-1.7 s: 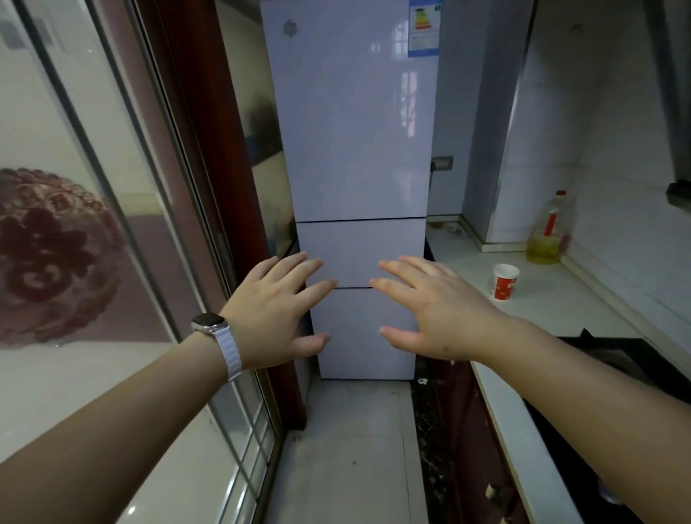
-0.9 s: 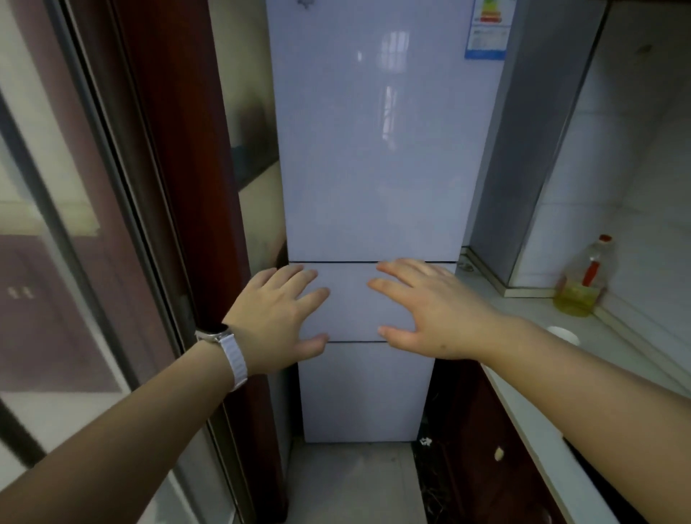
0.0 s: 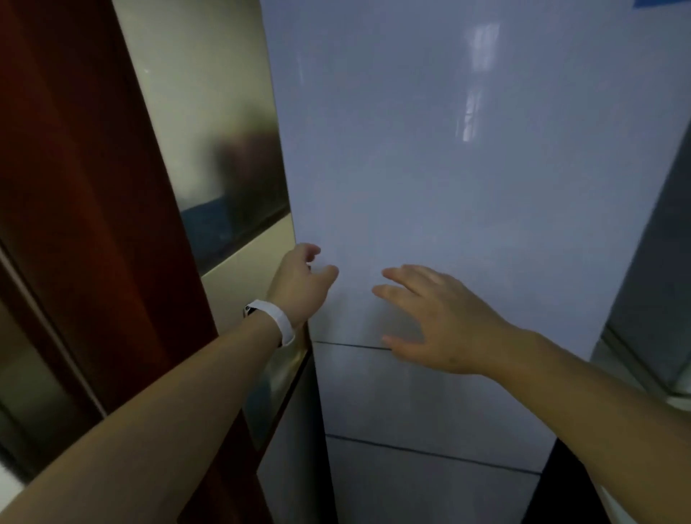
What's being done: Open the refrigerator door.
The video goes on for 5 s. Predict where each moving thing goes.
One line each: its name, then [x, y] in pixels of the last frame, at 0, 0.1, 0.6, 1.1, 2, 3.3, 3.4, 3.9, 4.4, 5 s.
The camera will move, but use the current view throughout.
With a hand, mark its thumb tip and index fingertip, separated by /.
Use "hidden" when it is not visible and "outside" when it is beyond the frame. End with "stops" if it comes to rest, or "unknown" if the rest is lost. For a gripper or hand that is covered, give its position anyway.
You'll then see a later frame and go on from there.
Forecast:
white upper refrigerator door: [464, 162] [464, 162] [441, 166] [436, 174] [449, 182] [683, 248] outside outside outside outside
left hand: [333, 263]/[319, 246] [323, 250]/[295, 235] [331, 236]/[302, 236] [327, 244]/[299, 244] [301, 309]/[286, 293] outside unknown
right hand: [387, 338]/[378, 288] [377, 327]/[368, 279] [352, 294]/[349, 255] [331, 301]/[330, 261] [320, 399]/[320, 328] unknown

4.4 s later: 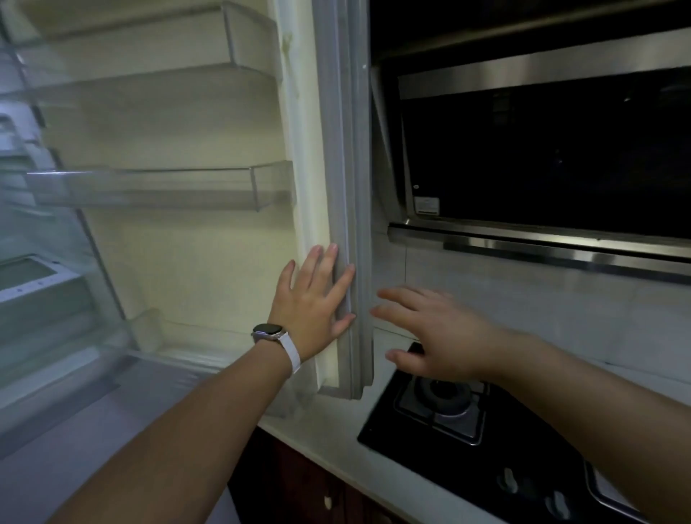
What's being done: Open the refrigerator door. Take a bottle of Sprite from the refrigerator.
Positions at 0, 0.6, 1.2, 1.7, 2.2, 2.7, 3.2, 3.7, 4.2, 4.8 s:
white upper refrigerator door: [205, 200] [227, 206] [227, 200] [228, 206] stops
left hand: [348, 311]/[343, 264] [344, 298]/[352, 256] [347, 294]/[354, 253] [369, 301]/[372, 261] [273, 375]/[254, 324] [68, 495]/[24, 431] outside outside outside outside
right hand: [385, 351]/[368, 301] [384, 333]/[372, 290] [398, 325]/[387, 282] [411, 330]/[393, 284] [342, 361]/[317, 312] [176, 441]/[141, 388] outside outside outside outside

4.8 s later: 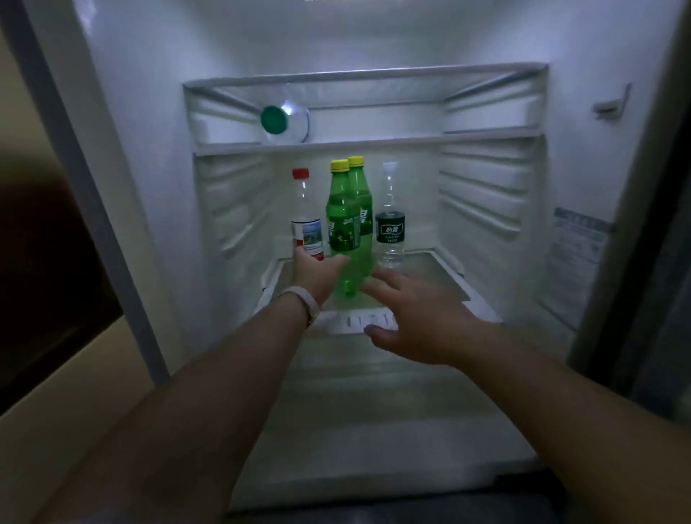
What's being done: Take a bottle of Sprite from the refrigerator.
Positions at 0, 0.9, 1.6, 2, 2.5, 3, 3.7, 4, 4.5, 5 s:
green Sprite bottle with yellow cap: [343, 228] [346, 241] [327, 259] [306, 317] outside hidden hidden hidden hidden hidden
left hand: [350, 260]/[320, 250] [367, 265]/[351, 251] [355, 301]/[342, 279] [341, 379]/[328, 349] outside unknown
right hand: [363, 326]/[357, 276] [374, 327]/[368, 277] [402, 373]/[392, 305] outside/[397, 381] outside unknown

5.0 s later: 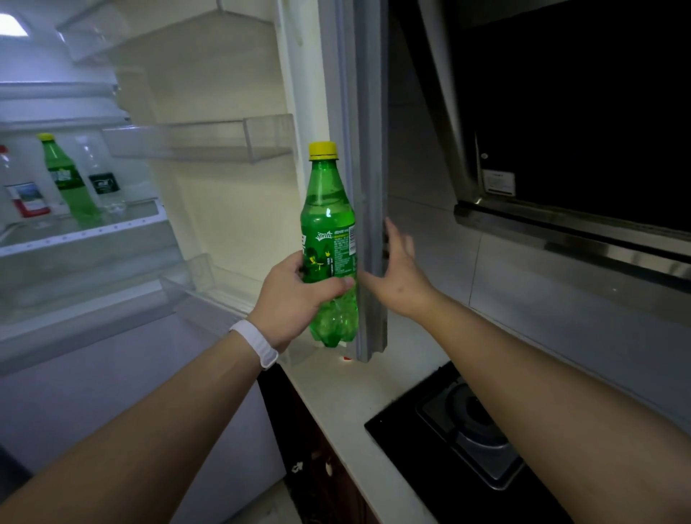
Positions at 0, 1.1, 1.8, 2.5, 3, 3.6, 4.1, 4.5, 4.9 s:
white upper refrigerator door: [248, 167] [98, 217] outside outside [9, 181] [6, 179] outside outside outside
green Sprite bottle with yellow cap: [328, 246] outside outside outside outside outside outside outside [71, 260]
left hand: [350, 283]/[337, 260] outside outside outside outside outside outside outside [95, 277]/[83, 258]
right hand: [348, 269]/[389, 214] [103, 347]/[107, 254] outside outside [12, 312]/outside [25, 292]/outside [29, 282]/outside [34, 286]/[18, 256] [80, 225]/[79, 214]

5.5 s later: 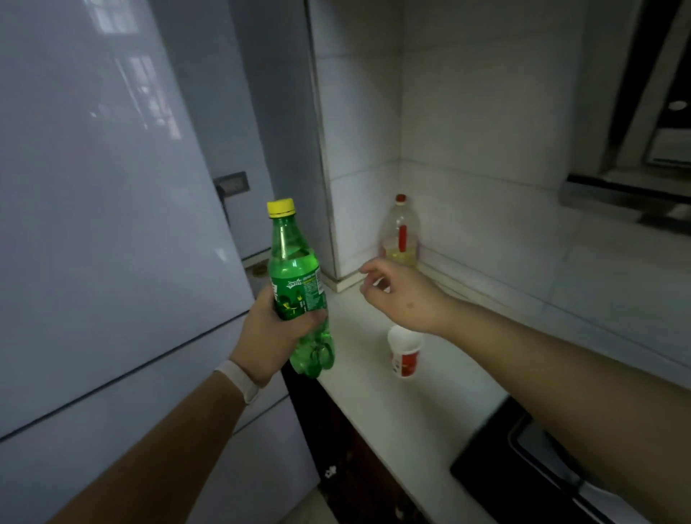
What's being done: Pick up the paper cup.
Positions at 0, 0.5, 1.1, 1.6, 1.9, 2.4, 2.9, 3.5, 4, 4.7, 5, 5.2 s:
green Sprite bottle with yellow cap: [298, 288] [356, 296] [360, 303] [379, 285] [420, 276] [574, 351] outside hidden hidden hidden hidden hidden
red and white paper cup: [405, 351] [405, 351] [403, 341] [420, 326] [462, 338] [650, 455] hidden hidden hidden hidden hidden hidden
left hand: [322, 315]/[309, 289] [372, 318]/[363, 299] [368, 318]/[363, 306] [385, 302]/[385, 287] [424, 296]/[427, 282] [581, 393]/[583, 357] outside unknown
right hand: [362, 286]/[359, 271] [418, 344]/[427, 331] [390, 357]/[414, 334] [407, 342]/[433, 321] [444, 355]/[478, 336] [603, 464]/[688, 458] unknown

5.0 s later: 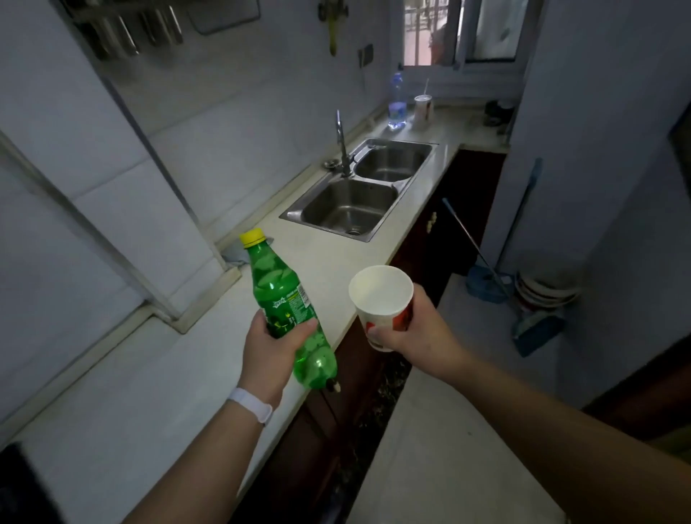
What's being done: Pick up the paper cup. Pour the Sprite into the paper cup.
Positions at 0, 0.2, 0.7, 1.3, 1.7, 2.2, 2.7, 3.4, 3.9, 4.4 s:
green Sprite bottle with yellow cap: [288, 310] [275, 301] [247, 270] [191, 293] [183, 311] [194, 313] [179, 314] [194, 295] [194, 291] [197, 301]
red and white paper cup: [381, 305] [364, 286] [304, 250] [252, 270] [236, 285] [249, 290] stops
left hand: [315, 323]/[297, 306] [302, 312]/[283, 297] [270, 275]/[252, 268] [218, 294]/[193, 291] [211, 304]/[182, 310] [221, 306]/[193, 311] [208, 311]/[178, 312] [216, 292]/[188, 291] [218, 288]/[188, 282] [217, 298]/[191, 290]
right hand: [369, 330]/[391, 279] [355, 312]/[371, 268] [309, 273]/[306, 241] [261, 290]/[252, 263] [249, 300]/[235, 279] [261, 305]/[245, 285] [258, 263]/[250, 255] [139, 232]/[162, 238] [146, 247]/[169, 243] [152, 250]/[148, 256]

